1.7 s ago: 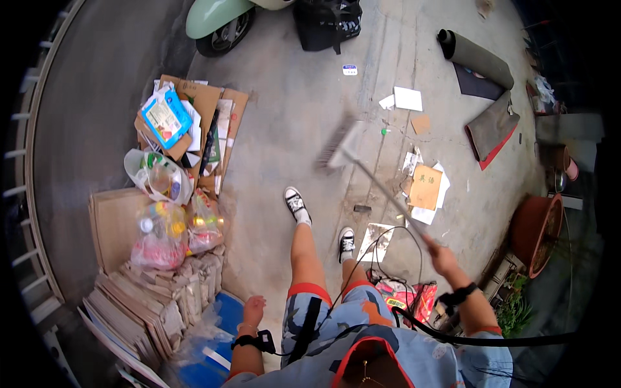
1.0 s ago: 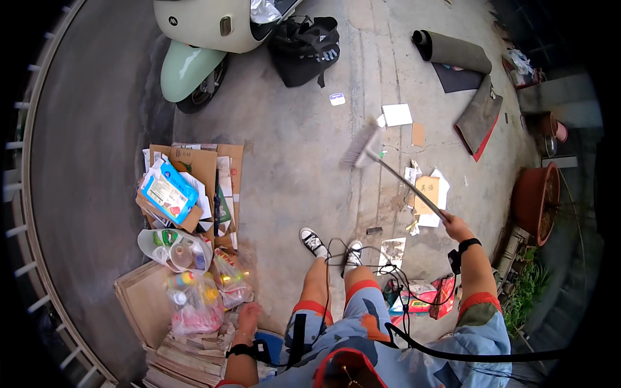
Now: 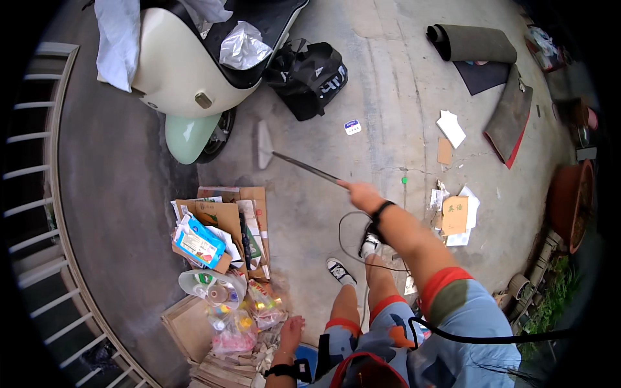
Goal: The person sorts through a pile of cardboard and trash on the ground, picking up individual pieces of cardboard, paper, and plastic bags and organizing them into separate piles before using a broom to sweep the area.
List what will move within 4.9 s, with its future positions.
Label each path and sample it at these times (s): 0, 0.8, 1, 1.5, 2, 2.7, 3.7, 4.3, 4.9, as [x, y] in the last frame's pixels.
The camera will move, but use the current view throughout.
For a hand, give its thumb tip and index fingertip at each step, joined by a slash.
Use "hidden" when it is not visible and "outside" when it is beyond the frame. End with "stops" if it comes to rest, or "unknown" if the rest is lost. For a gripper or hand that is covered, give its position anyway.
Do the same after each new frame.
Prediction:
gray long-handled broom: [296, 163] [470, 180] [443, 169] [438, 161] [433, 162] [433, 158] [453, 176] [437, 190] [397, 206]
black tote bag with white lettering: [308, 80] [308, 80] [308, 80] [309, 69] [302, 73] [304, 71] [258, 217] [179, 266] [192, 252]
left hand: [299, 320]/[300, 317] [311, 143]/[308, 124] [314, 102]/[323, 80] [309, 64]/[308, 63] [295, 64]/[289, 61] [297, 62]/[286, 72] [201, 237]/[221, 245] [143, 294]/[153, 294] [166, 268]/[159, 283]
right hand: [354, 192]/[344, 184] [493, 262]/[495, 248] [465, 241]/[467, 229] [449, 234]/[454, 221] [446, 238]/[451, 226] [444, 230]/[450, 217] [501, 219]/[502, 218] [476, 220]/[478, 226] [439, 264]/[445, 253]

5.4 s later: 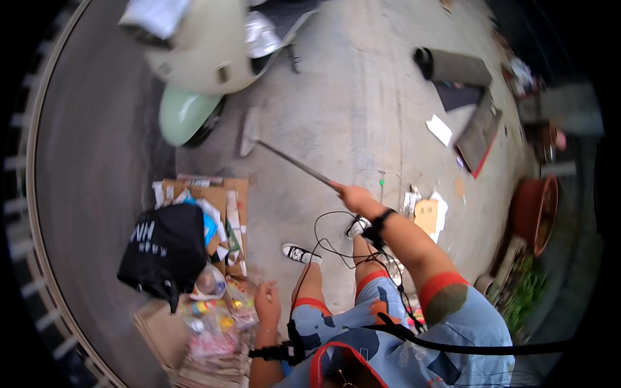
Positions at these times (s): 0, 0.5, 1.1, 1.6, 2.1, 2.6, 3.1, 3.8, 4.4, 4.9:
gray long-handled broom: [284, 156] [417, 143] [435, 148] [429, 178] [368, 222] [413, 224] [369, 257] [385, 277] [405, 286] [381, 317]
stained white paper sheet: [399, 262] [399, 262] [399, 262] [399, 262] [399, 262] [399, 262] [399, 262] [399, 262] [429, 262] [431, 255]
left hand: [273, 290]/[272, 285] [289, 268]/[290, 268] [284, 220]/[284, 220] [315, 113]/[315, 115] [325, 98]/[325, 101] [358, 101]/[356, 104] [347, 99]/[345, 101] [401, 117]/[397, 118] [408, 170]/[405, 170] [416, 233]/[412, 231]
right hand: [342, 197]/[332, 183] [445, 199]/[444, 187] [457, 215]/[457, 201] [437, 239]/[438, 230] [331, 285]/[340, 279] [363, 246]/[370, 246] [317, 284]/[327, 284] [338, 302]/[341, 303] [367, 299]/[375, 298] [322, 351]/[319, 350]

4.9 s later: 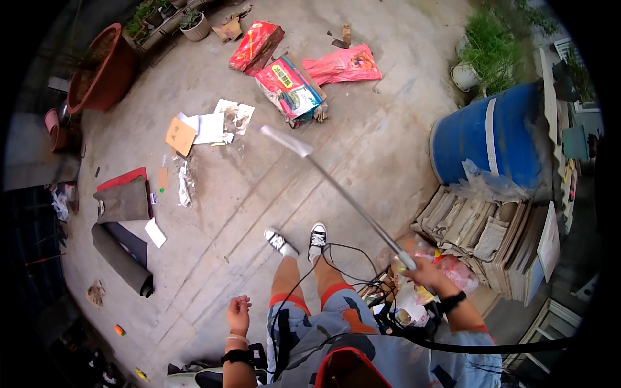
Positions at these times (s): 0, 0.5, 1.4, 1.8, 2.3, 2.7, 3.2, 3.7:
gray long-handled broom: [335, 184] [363, 131] [338, 126] [381, 170] [231, 114] [344, 167] [273, 152] [317, 103]
left hand: [244, 300]/[245, 298] [221, 277]/[223, 275] [210, 249]/[214, 248] [211, 255]/[215, 254] [212, 249]/[216, 248] [208, 262]/[211, 261] [205, 246]/[209, 245] [211, 255]/[213, 253]
right hand: [404, 272]/[405, 269] [356, 179]/[356, 176] [368, 192]/[368, 192] [349, 198]/[349, 201] [229, 151]/[232, 155] [340, 204]/[347, 207] [225, 173]/[226, 174] [328, 163]/[329, 165]

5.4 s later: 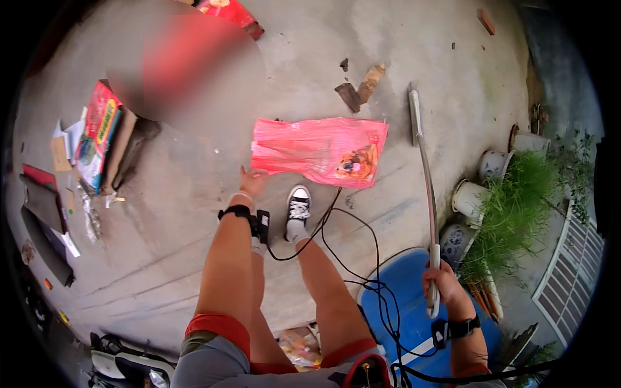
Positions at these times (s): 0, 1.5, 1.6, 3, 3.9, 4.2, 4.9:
gray long-handled broom: [429, 184] [234, 336] [173, 340] outside hidden [38, 265] hidden
pink plastic bag: [318, 150] [227, 359] [236, 364] [229, 351] [178, 343] [201, 341] [246, 336]
red flattened box: [199, 48] [199, 48] [199, 48] [167, 40] [102, 140] [102, 140] [41, 145]
torn brown cardboard piece: hidden hidden hidden outside [71, 133] [71, 133] hidden
left hand: [269, 175]/[267, 169] [223, 382]/[226, 384] [229, 384]/[232, 386] outside/[234, 386] outside [213, 383]/outside [255, 384]/outside
right hand: [428, 272]/[429, 264] [194, 331]/[200, 330] [158, 342]/[162, 339] [168, 62]/[179, 59] unknown

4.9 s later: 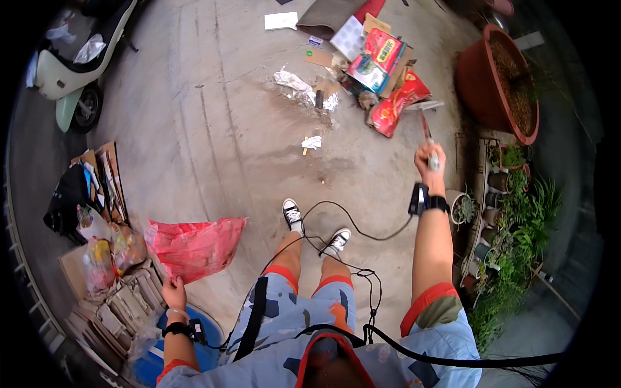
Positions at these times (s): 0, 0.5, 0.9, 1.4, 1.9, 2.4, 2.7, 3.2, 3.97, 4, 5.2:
gray long-handled broom: [427, 130] [394, 148] [303, 210] [363, 142] [352, 191] [340, 195] [396, 125] [345, 143] [214, 102] [210, 102] hidden
pink plastic bag: [194, 247] [220, 275] [269, 316] [290, 325] [285, 324] [287, 331] [290, 327] [221, 331] [55, 300] [54, 300] [40, 268]
red flattened box: [398, 102] [408, 109] stops
left hand: [177, 279]/[176, 288] [221, 311]/[222, 318] [269, 348]/[270, 354] [291, 354]/[295, 360] [292, 355]/[296, 359] [292, 357]/[298, 361] [289, 358]/[291, 363] [215, 343]/[217, 346] [53, 331]/[55, 333] [50, 328]/[53, 330] [35, 280]/[35, 277]
right hand: [431, 145]/[434, 153] [437, 237]/[438, 236] [393, 215]/[401, 206] [447, 134]/[458, 130] [445, 209]/[457, 203] [419, 176]/[427, 169] [484, 134]/[495, 131] [462, 197]/[471, 194] [286, 117]/[295, 110] [279, 113]/[288, 107] [94, 221]/[102, 218]

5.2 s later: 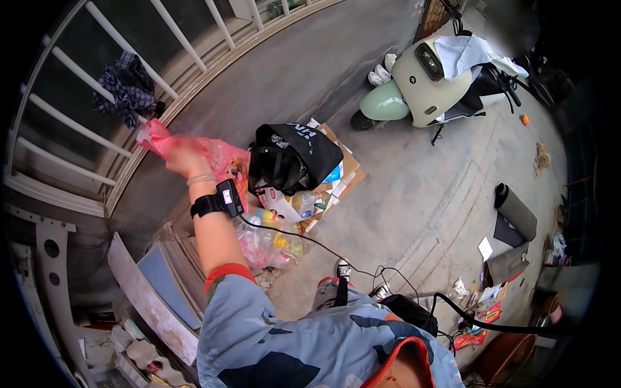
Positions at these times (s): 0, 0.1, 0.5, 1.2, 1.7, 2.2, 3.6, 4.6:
pink plastic bag: [209, 158] [201, 159] [228, 167] [211, 152] [211, 152] [211, 152] [237, 166] [243, 152]
small green bottle: [279, 7] [279, 7] [279, 7] [279, 7] [280, 7] [268, 9] [221, 166] hidden
left hand: [171, 144]/[175, 140] [188, 142]/[190, 139] [229, 155]/[220, 160] [273, 23]/[270, 12] [276, 17]/[264, 4] [282, 19]/[266, 15] [211, 155]/[209, 149] [293, 222]/[293, 221]
right hand: [408, 302]/[408, 303] [403, 298]/[402, 300] [395, 286]/[394, 288] [385, 217]/[383, 220] [376, 181]/[376, 186] [389, 182]/[389, 187] [454, 244]/[457, 248] [442, 204]/[442, 208]

